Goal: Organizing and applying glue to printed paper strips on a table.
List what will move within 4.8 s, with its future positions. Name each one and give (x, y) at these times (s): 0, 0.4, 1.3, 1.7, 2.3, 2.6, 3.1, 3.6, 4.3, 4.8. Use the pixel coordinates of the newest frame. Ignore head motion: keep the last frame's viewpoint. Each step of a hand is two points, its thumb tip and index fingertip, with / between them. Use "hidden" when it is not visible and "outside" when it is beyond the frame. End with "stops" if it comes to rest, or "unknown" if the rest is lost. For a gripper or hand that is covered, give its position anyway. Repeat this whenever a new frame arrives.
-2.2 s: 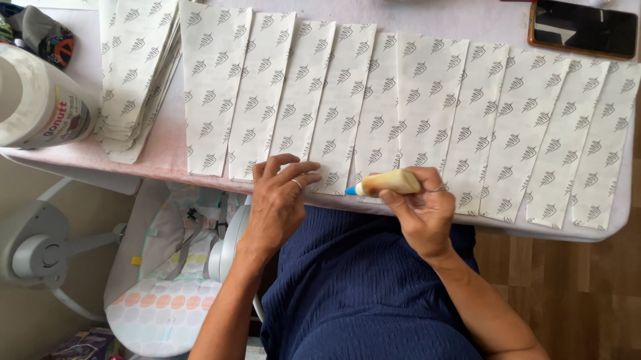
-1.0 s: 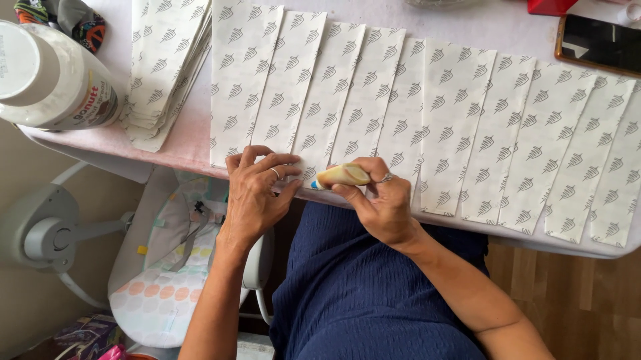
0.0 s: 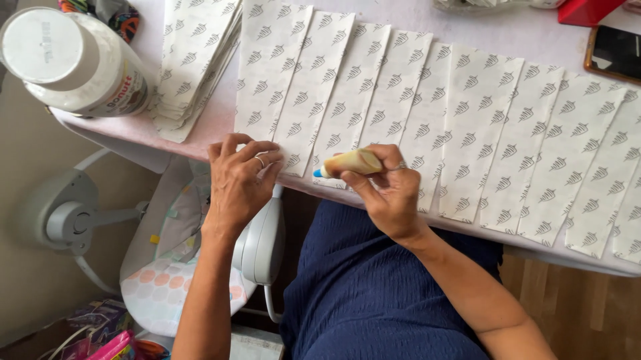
glue bottle with blue tip: (350, 164) (295, 161) (297, 159) (319, 150) (242, 139) (274, 143) (244, 143) (306, 114) (533, 26) (552, 30)
left hand: (278, 161)/(281, 159) (276, 177)/(279, 161) (260, 160)/(278, 162) (237, 149)/(245, 147) (234, 168)/(237, 147) (238, 163)/(237, 145) (225, 158)/(236, 145) (220, 152)/(241, 143) (261, 129)/(273, 116) (558, 191)/(593, 189)
right hand: (339, 172)/(350, 159) (291, 169)/(300, 156) (295, 166)/(305, 153) (308, 159)/(318, 147) (237, 149)/(246, 137) (268, 152)/(277, 140) (241, 152)/(250, 140) (310, 118)/(318, 100) (539, 28)/(536, 5) outside

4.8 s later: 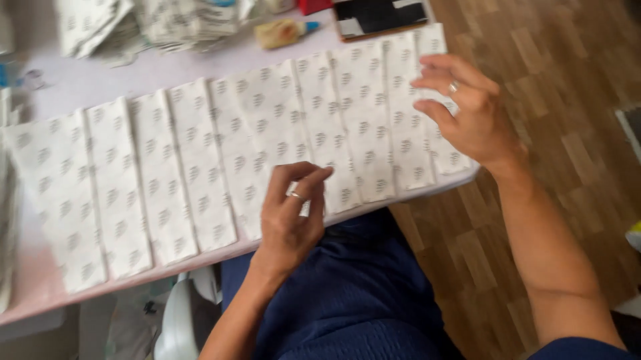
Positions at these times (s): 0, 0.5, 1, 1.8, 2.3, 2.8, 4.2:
left hand: (317, 180)/(328, 169) (459, 176)/(463, 163) (455, 180)/(449, 175) (442, 178)/(440, 172) (453, 176)/(443, 169) (439, 180)/(445, 173) (411, 187)/(404, 190)
right hand: (415, 100)/(416, 82) (474, 171)/(473, 158) (480, 170)/(478, 168) (462, 163)/(479, 152) (468, 162)/(479, 153) (466, 160)/(477, 153) (432, 178)/(443, 175)

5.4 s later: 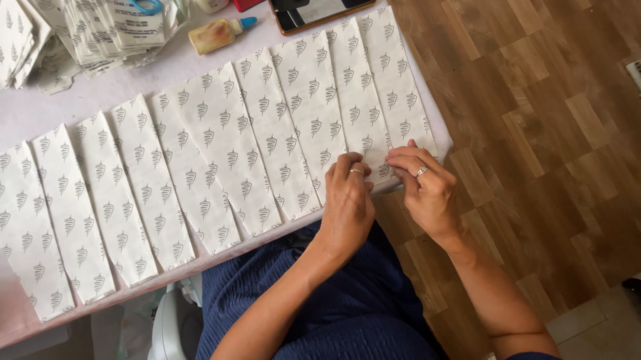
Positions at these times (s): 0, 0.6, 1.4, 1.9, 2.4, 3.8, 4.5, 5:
left hand: (367, 185)/(369, 180) (334, 206)/(328, 199) (332, 203)/(325, 196) (338, 196)/(326, 192) (325, 198)/(330, 194) (290, 218)/(286, 212) (277, 233)/(281, 224) (251, 242)/(248, 240)
right hand: (395, 162)/(388, 162) (352, 197)/(349, 192) (339, 190)/(348, 181) (346, 184)/(345, 184) (349, 183)/(344, 179) (300, 204)/(300, 196) (300, 204)/(289, 199) (268, 230)/(268, 228)

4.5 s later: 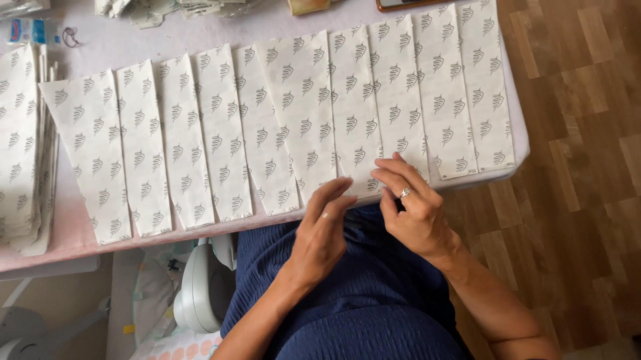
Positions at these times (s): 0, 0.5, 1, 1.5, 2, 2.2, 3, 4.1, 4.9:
left hand: (342, 206)/(349, 198) (313, 210)/(311, 207) (313, 201)/(308, 204) (301, 199)/(306, 195) (311, 198)/(308, 192) (305, 200)/(307, 194) (266, 215)/(264, 216) (253, 209)/(256, 203) (216, 226)/(215, 227)
right hand: (377, 182)/(369, 174) (336, 201)/(337, 199) (331, 192)/(341, 197) (333, 189)/(330, 185) (324, 191)/(327, 182) (329, 189)/(326, 182) (284, 207)/(288, 208) (284, 202)/(274, 194) (237, 220)/(241, 218)

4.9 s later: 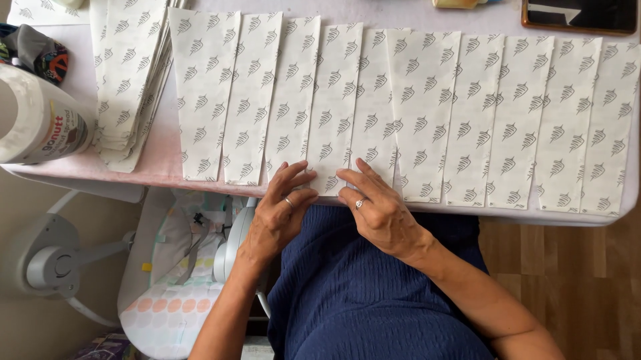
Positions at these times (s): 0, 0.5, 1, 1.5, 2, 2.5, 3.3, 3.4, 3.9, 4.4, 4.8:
left hand: (314, 195)/(313, 196) (316, 187)/(307, 188) (324, 185)/(308, 176) (279, 194)/(271, 181) (263, 193)/(268, 193) (265, 184)/(262, 187) (274, 181)/(258, 177) (277, 180)/(254, 176) (225, 189)/(214, 179) (220, 188)/(219, 189) (222, 179)/(215, 186)
right hand: (339, 194)/(343, 194) (327, 186)/(335, 180) (338, 187)/(336, 180) (302, 191)/(296, 185) (290, 191)/(292, 190) (286, 183)/(298, 188) (296, 185)/(298, 181) (297, 185)/(298, 181) (258, 187)/(248, 180) (245, 190)/(246, 187) (240, 180)/(252, 185)

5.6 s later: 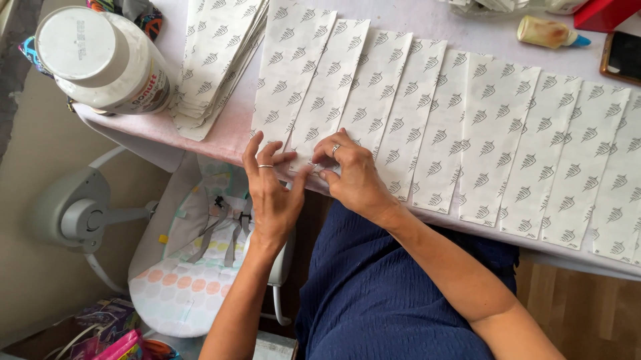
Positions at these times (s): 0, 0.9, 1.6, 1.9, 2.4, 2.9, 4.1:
left hand: (301, 162)/(282, 148) (250, 160)/(246, 155) (252, 154)/(242, 148) (241, 148)/(245, 143) (254, 149)/(256, 145) (255, 152)/(257, 147) (512, 256)/(498, 231)
right hand: (319, 173)/(313, 163) (270, 167)/(272, 160) (268, 158)/(272, 148) (277, 157)/(274, 148) (266, 161)/(273, 149) (354, 178)/(343, 153) (491, 248)/(495, 236)

